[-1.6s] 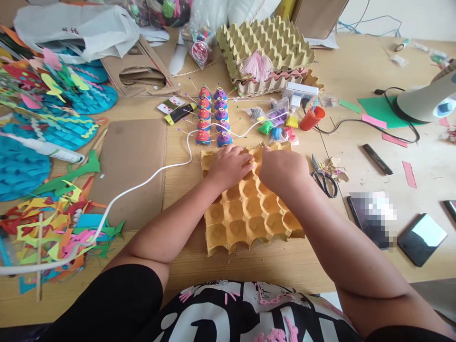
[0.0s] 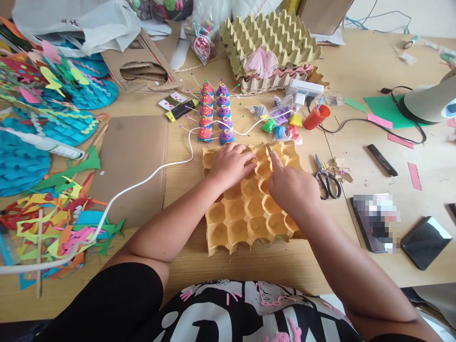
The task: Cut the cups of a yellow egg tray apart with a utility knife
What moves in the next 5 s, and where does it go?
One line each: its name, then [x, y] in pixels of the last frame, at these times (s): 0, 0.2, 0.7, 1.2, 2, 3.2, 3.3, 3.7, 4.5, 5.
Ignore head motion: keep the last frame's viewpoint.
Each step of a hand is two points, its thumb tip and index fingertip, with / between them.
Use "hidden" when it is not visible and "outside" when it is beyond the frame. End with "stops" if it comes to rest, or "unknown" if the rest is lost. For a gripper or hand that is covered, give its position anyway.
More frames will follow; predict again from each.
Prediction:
red utility knife: [269, 153] [269, 151] [268, 150] [269, 154] [269, 151] hidden hidden [268, 148] [281, 179] [268, 149]
right hand: [276, 174]/[275, 153] [275, 177]/[272, 152] [275, 174]/[272, 149] [277, 181]/[273, 154] [274, 175]/[272, 152] [269, 160]/[267, 147] [269, 160]/[266, 146] [273, 175]/[272, 150] [268, 160]/[266, 146] [272, 177]/[271, 149]

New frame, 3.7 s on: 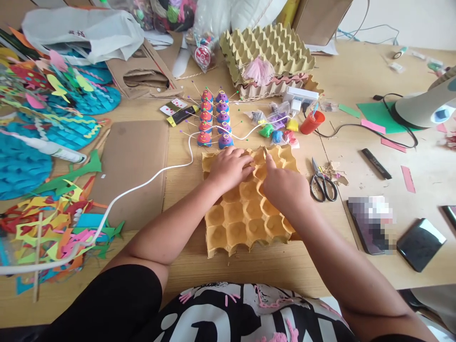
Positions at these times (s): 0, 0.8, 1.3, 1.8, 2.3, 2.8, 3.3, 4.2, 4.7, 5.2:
red utility knife: [265, 152] [278, 181] [265, 153] [265, 154] [265, 155] [279, 178] [272, 167] stops
right hand: [270, 178]/[269, 154] [265, 164]/[264, 150] [270, 180]/[268, 153] [269, 166]/[265, 149] [272, 182]/[267, 154] [283, 183]/[276, 163] [280, 191]/[277, 169] stops

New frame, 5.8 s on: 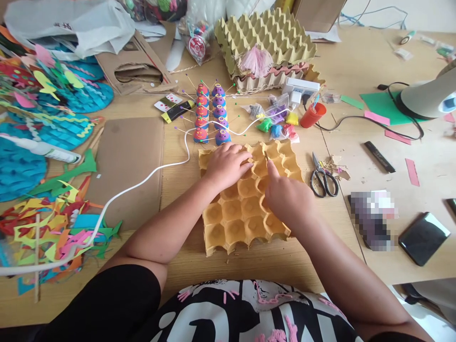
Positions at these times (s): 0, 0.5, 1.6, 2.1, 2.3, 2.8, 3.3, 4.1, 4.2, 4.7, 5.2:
red utility knife: [267, 159] [266, 156] [266, 157] [266, 157] [268, 162] [268, 164] [268, 166] [266, 158] [268, 161] [283, 181] [269, 163]
right hand: [274, 186]/[271, 162] [273, 184]/[271, 158] [272, 187]/[270, 158] [272, 185]/[270, 159] [276, 191]/[272, 166] [275, 195]/[272, 168] [276, 194]/[273, 168] [274, 184]/[271, 160] [276, 185]/[273, 162] [282, 176]/[275, 174] [278, 188]/[275, 165]

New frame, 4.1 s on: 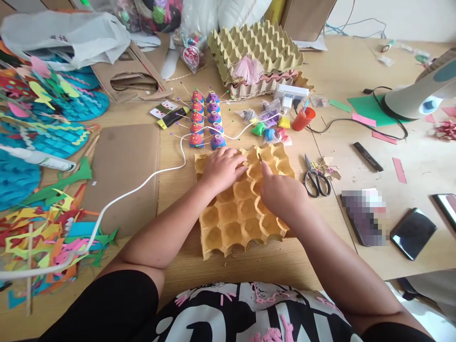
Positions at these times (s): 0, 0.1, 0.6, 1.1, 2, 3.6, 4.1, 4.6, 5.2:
red utility knife: [261, 161] [262, 163] [277, 183] [263, 165] [276, 183] hidden [261, 159] [265, 168] [267, 168]
right hand: [269, 186]/[265, 162] [271, 186]/[267, 164] [276, 177]/[270, 175] [273, 189]/[269, 166] [270, 174]/[266, 169] unknown

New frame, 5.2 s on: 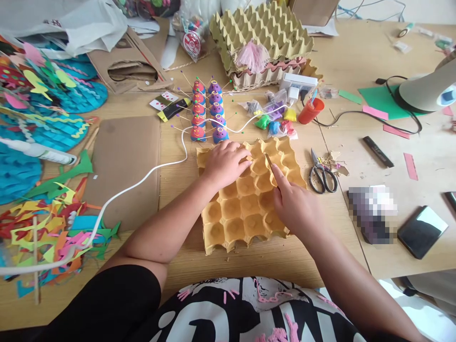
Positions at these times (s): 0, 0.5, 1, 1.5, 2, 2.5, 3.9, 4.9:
red utility knife: [271, 162] [270, 162] [268, 160] [266, 154] [267, 161] [266, 154] [266, 153] [267, 159]
right hand: [278, 189]/[274, 165] [277, 188]/[275, 162] [274, 186]/[272, 162] [271, 175]/[269, 154] [274, 188]/[272, 166] [271, 178]/[270, 157] [271, 178]/[270, 154] [273, 185]/[272, 162]

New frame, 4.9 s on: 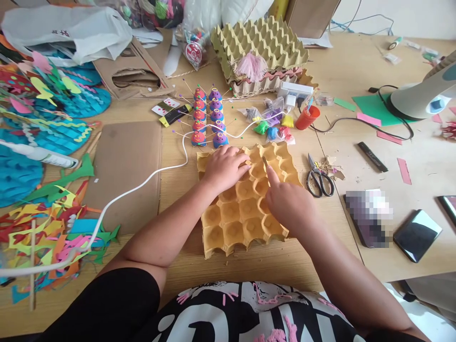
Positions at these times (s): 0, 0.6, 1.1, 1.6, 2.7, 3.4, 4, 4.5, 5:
red utility knife: [266, 163] [264, 159] [265, 160] [266, 165] [265, 161] [266, 164] [273, 175] [272, 175] [265, 162]

